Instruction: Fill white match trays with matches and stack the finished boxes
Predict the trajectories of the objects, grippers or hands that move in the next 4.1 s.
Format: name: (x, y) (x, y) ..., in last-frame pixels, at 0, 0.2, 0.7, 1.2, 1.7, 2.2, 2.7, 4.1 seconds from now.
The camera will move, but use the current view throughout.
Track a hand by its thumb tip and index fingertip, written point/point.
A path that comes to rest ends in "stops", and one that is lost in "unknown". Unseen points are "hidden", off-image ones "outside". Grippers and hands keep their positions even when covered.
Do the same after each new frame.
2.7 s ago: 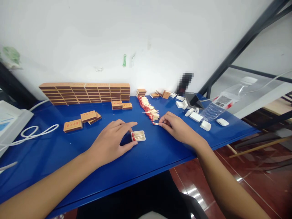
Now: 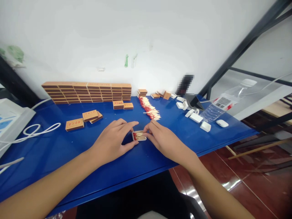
small bunch of red-tipped matches: hidden hidden hidden hidden hidden (155, 121) (156, 122) (139, 135)
right hand: (145, 133)/(145, 134) (145, 134)/(144, 135) (145, 135)/(145, 135) (144, 132)/(143, 133) (161, 121)/(157, 120) (160, 122)/(156, 122) (161, 123)/(159, 124) (143, 134)/(142, 135)

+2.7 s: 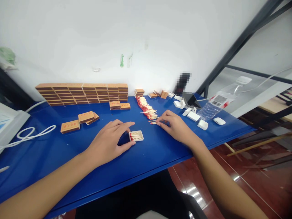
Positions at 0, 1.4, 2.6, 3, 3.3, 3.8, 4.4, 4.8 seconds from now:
small bunch of red-tipped matches: (153, 122) (136, 135) hidden hidden hidden hidden hidden hidden
small bunch of red-tipped matches: hidden hidden (153, 120) (154, 121) (152, 121) (151, 122) (136, 134) hidden
right hand: (158, 123)/(156, 124) (140, 135)/(139, 136) (159, 120)/(157, 120) (160, 120)/(160, 123) (157, 119)/(157, 122) (155, 121)/(155, 123) (140, 133)/(139, 135) (144, 132)/(143, 133)

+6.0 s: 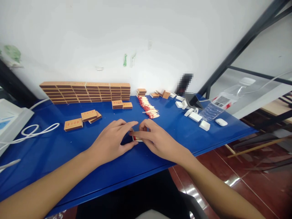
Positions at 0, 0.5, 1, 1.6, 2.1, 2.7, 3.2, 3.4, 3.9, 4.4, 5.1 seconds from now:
small bunch of red-tipped matches: hidden hidden hidden hidden hidden hidden (155, 120) (155, 121) (143, 128) (143, 129) (141, 127)
right hand: (142, 135)/(131, 137) (149, 136)/(134, 139) (150, 141)/(137, 137) (157, 119)/(156, 120) (157, 119)/(154, 118) (158, 119)/(156, 119) (158, 119)/(157, 120) (157, 120)/(157, 121) (151, 128)/(149, 126) (149, 128)/(149, 130) (149, 123)/(149, 126)

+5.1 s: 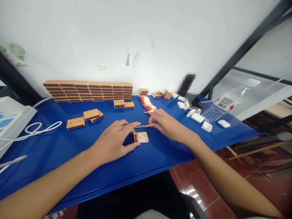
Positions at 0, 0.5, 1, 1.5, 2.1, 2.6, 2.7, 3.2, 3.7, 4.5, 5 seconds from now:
small bunch of red-tipped matches: (143, 127) (139, 126) (138, 126) (141, 129) (141, 130) (141, 135) (140, 135) hidden hidden hidden hidden
right hand: (151, 123)/(151, 126) (142, 124)/(143, 126) (141, 125)/(142, 126) (146, 127)/(144, 126) (145, 128)/(145, 130) (144, 135)/(145, 136) (145, 135)/(145, 136) (162, 116)/(161, 115) (161, 118)/(162, 120) (162, 122)/(163, 124) (161, 123)/(162, 126)

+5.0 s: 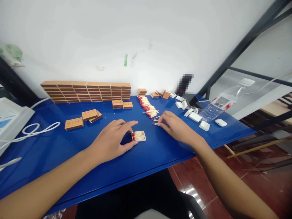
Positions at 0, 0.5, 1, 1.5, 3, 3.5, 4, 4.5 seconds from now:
white match tray: (139, 136) (139, 136) (139, 136) (139, 137) (136, 134) (134, 131) (122, 114) (122, 115)
orange matchbox sleeve: (89, 114) (89, 114) (89, 114) (89, 114) (89, 114) (101, 106) (133, 111) (132, 111)
small bunch of red-tipped matches: (156, 123) (156, 123) (148, 129) (140, 134) hidden hidden hidden hidden
left hand: (136, 140)/(138, 123) (136, 140)/(138, 123) (136, 140)/(139, 123) (136, 142)/(138, 124) (134, 140)/(131, 134) (132, 135)/(127, 131) (121, 120)/(117, 116) (120, 120)/(117, 116)
right hand: (159, 123)/(160, 125) (158, 122)/(158, 124) (151, 128)/(151, 130) (144, 135)/(142, 135) (124, 106)/(124, 102) (108, 114)/(107, 107) (136, 119)/(134, 110) (135, 117)/(130, 107)

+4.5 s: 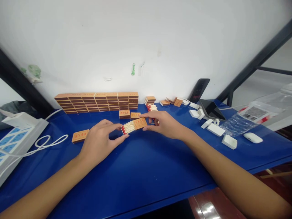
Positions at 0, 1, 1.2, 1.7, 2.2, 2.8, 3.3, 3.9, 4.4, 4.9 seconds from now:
orange matchbox sleeve: (140, 123) (132, 136) (131, 141) (132, 144) (135, 113) stops
white match tray: (194, 113) (194, 113) (194, 113) (194, 113) (194, 113) (194, 113) (194, 113) (194, 113) (188, 109) (183, 104)
left hand: (127, 134)/(124, 128) (132, 149)/(127, 130) (133, 158)/(127, 133) (134, 159)/(128, 134) (130, 139)/(128, 140) (130, 141)/(129, 141) (130, 142)/(131, 140) stops
right hand: (143, 129)/(138, 117) (136, 144)/(127, 128) (135, 150)/(122, 136) (135, 154)/(125, 139) (134, 119)/(136, 111) (141, 113)/(142, 105) (168, 100)/(164, 98) (191, 107)/(193, 106) (186, 113)/(189, 109) (179, 105)/(186, 107)

